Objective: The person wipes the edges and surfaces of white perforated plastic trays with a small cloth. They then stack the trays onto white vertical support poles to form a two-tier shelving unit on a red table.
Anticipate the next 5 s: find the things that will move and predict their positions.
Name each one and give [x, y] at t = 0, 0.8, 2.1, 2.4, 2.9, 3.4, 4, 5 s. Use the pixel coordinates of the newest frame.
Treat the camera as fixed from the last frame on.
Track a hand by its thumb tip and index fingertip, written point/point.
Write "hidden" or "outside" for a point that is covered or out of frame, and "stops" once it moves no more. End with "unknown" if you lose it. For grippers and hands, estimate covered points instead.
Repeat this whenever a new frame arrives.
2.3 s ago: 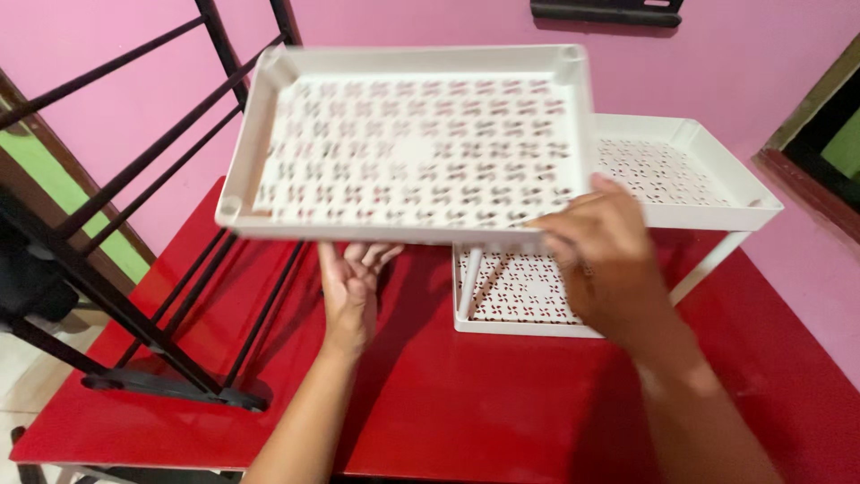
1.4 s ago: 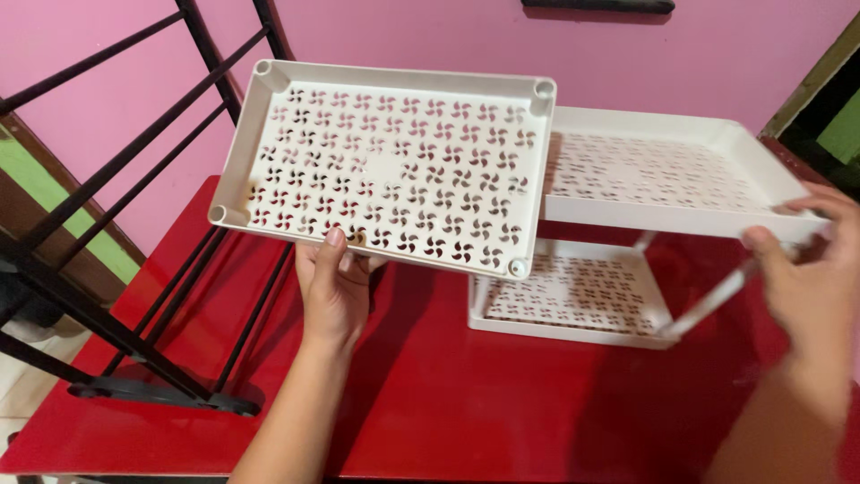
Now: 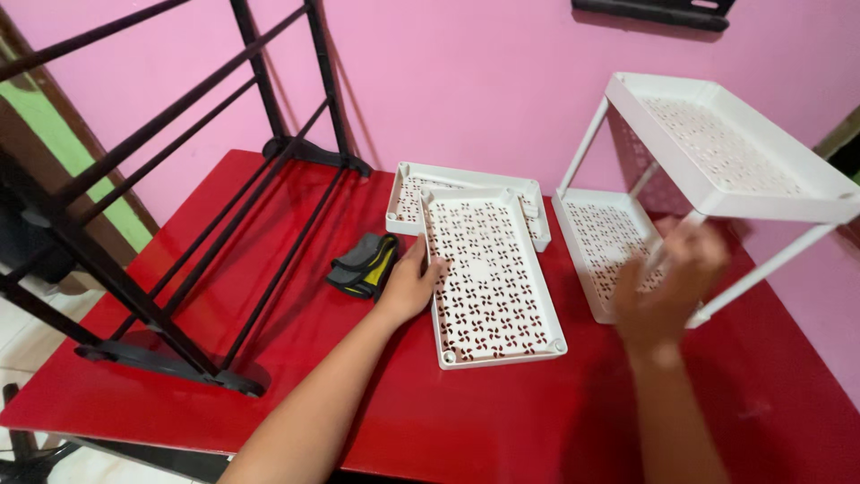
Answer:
small dark grey cloth: [363, 265] [384, 244] [506, 275] [498, 274] [493, 270] [496, 279] [497, 272] [519, 272]
left hand: [440, 259]/[423, 232] [377, 258]/[386, 233] [474, 300]/[463, 266] [471, 296]/[457, 288] [472, 297]/[469, 282] [479, 313]/[476, 292] [463, 289]/[455, 272] [474, 294]/[462, 246]
right hand: [642, 243]/[667, 223] [558, 280]/[564, 259] [508, 311]/[514, 277] [490, 338]/[497, 276] [515, 318]/[508, 296] [492, 338]/[488, 305] [488, 325]/[494, 314] [515, 325]/[501, 268]

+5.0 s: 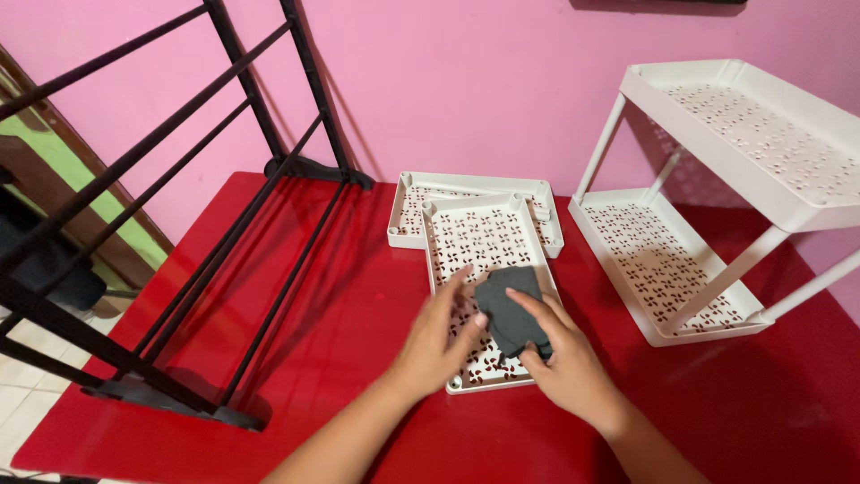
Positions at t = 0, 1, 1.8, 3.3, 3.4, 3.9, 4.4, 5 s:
white perforated plastic tray: [492, 286] [517, 311] [520, 335] stops
white perforated tray with loose poles: [473, 208] [478, 229] [476, 241] stops
small dark grey cloth: [513, 311] [528, 349] [476, 248] [472, 259] [471, 263] [481, 260] stops
left hand: [481, 318]/[465, 267] [422, 289]/[441, 273] [466, 301]/[437, 247] stops
right hand: [527, 349]/[508, 289] [528, 370]/[518, 326] [492, 281]/[477, 251] [482, 295]/[476, 255] [475, 298]/[467, 254] [490, 285]/[475, 250] [490, 289]/[485, 242] [504, 284]/[480, 249]

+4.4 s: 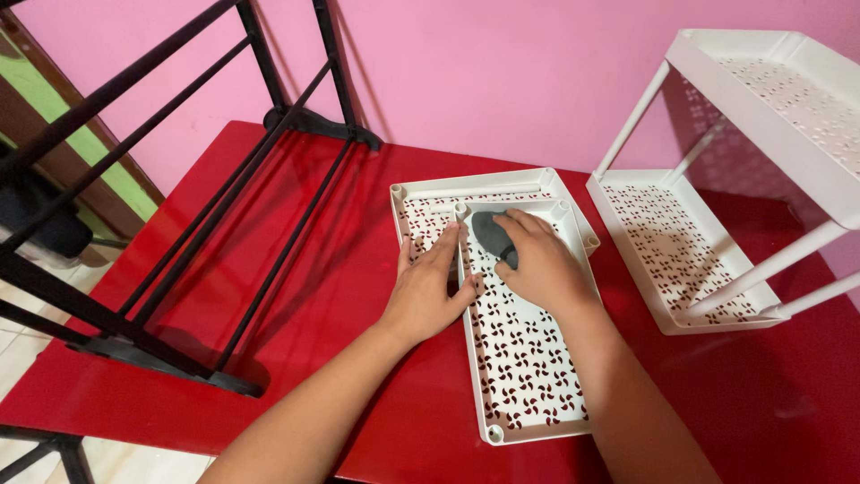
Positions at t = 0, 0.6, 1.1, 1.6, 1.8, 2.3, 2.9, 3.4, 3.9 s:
small dark grey cloth: [494, 237] [497, 235] [492, 239] [493, 243] [479, 253] [479, 252] [494, 245] [497, 252] [489, 256]
right hand: [501, 267]/[500, 217] [515, 262]/[493, 224] [509, 259]/[488, 232] [507, 260]/[490, 240] [491, 271]/[471, 249] [488, 271]/[473, 250] [503, 261]/[503, 248] [505, 260]/[504, 252] [496, 265]/[489, 253]

